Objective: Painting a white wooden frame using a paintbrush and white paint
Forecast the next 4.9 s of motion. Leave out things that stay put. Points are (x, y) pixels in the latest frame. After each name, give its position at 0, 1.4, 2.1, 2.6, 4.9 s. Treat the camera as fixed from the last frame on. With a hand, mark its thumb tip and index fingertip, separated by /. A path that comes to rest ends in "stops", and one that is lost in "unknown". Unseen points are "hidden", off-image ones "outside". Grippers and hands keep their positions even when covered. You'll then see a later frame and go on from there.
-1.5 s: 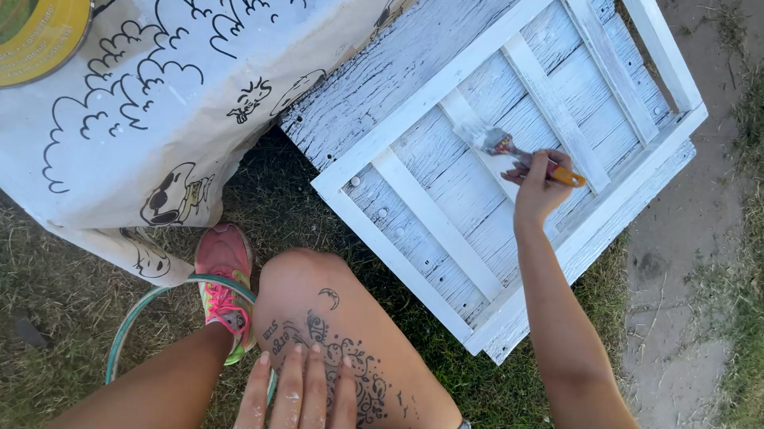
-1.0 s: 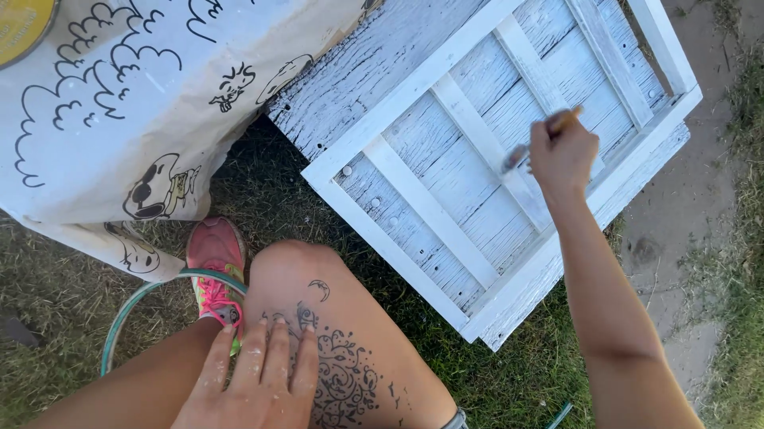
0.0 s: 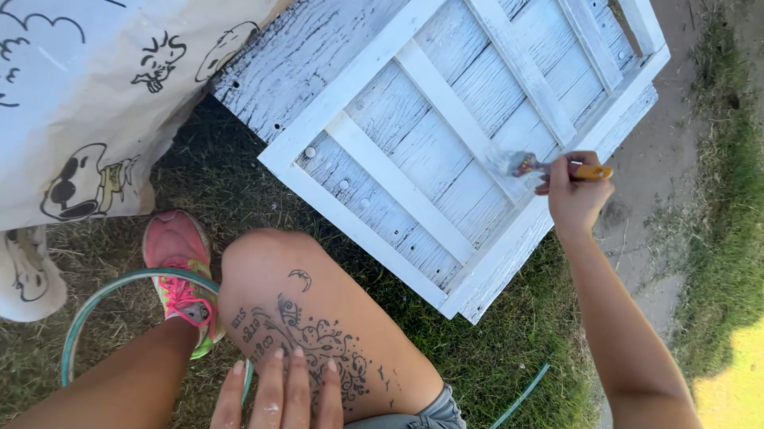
paintbrush with orange-tipped handle: (549, 168) (544, 160) (544, 178) (420, 146) (664, 50)
left hand: (333, 396)/(332, 366) (295, 393)/(301, 337) (289, 418)/(290, 362) (333, 420)/(329, 385) (332, 334)/(334, 321)
right hand: (562, 155)/(560, 162) (549, 143)/(550, 162) (551, 158)/(546, 185) (426, 159)/(415, 154) (736, 12)/(675, 82)

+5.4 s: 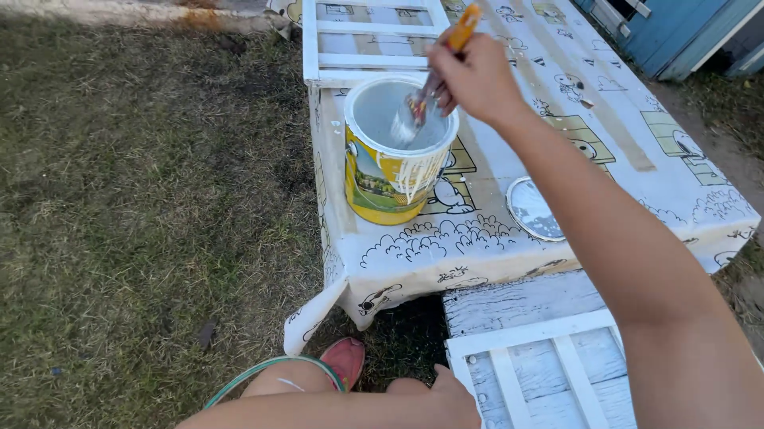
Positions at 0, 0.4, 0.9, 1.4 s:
paintbrush with orange-tipped handle: (434, 79) (390, 122) (483, 48) (472, 100)
left hand: outside/(460, 423) outside/(459, 404) (391, 427)/(452, 409) outside/(464, 414)
right hand: (427, 49)/(432, 71) (373, 127)/(393, 116) (494, 16)/(496, 25) (486, 70)/(482, 90)

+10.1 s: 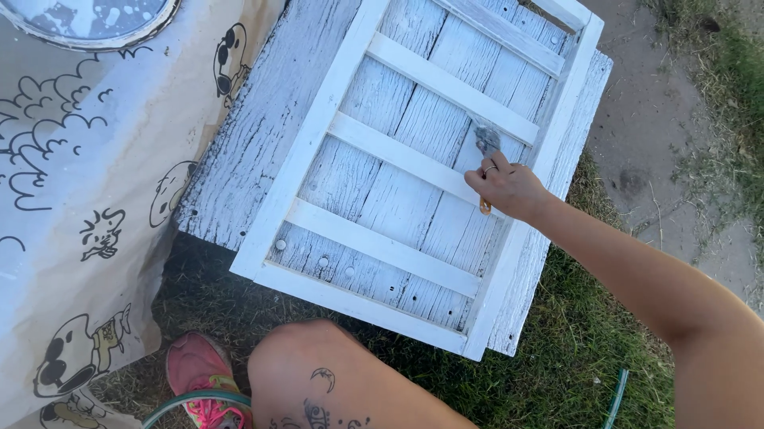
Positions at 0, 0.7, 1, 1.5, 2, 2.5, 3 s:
paintbrush with orange-tipped handle: (488, 162) (308, 94) hidden hidden hidden hidden hidden
right hand: (479, 177)/(486, 178) (321, 162)/(346, 143) unknown

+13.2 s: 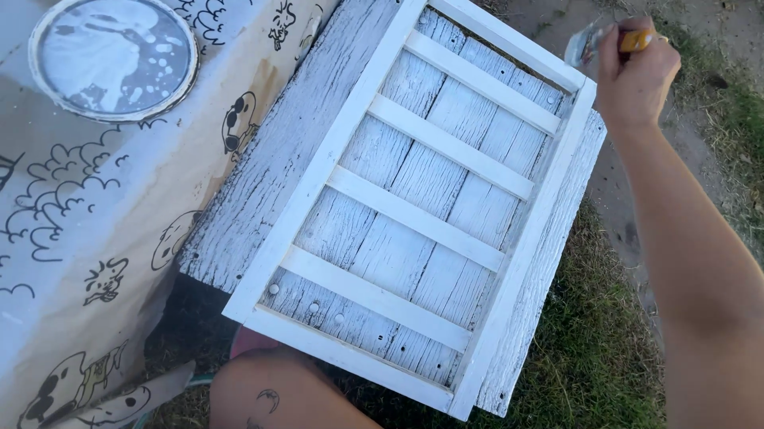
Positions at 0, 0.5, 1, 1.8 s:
paintbrush with orange-tipped handle: (606, 43) (441, 142) (272, 103) outside
right hand: (611, 29)/(619, 52) (444, 172)/(455, 153) (299, 68)/(309, 90) unknown

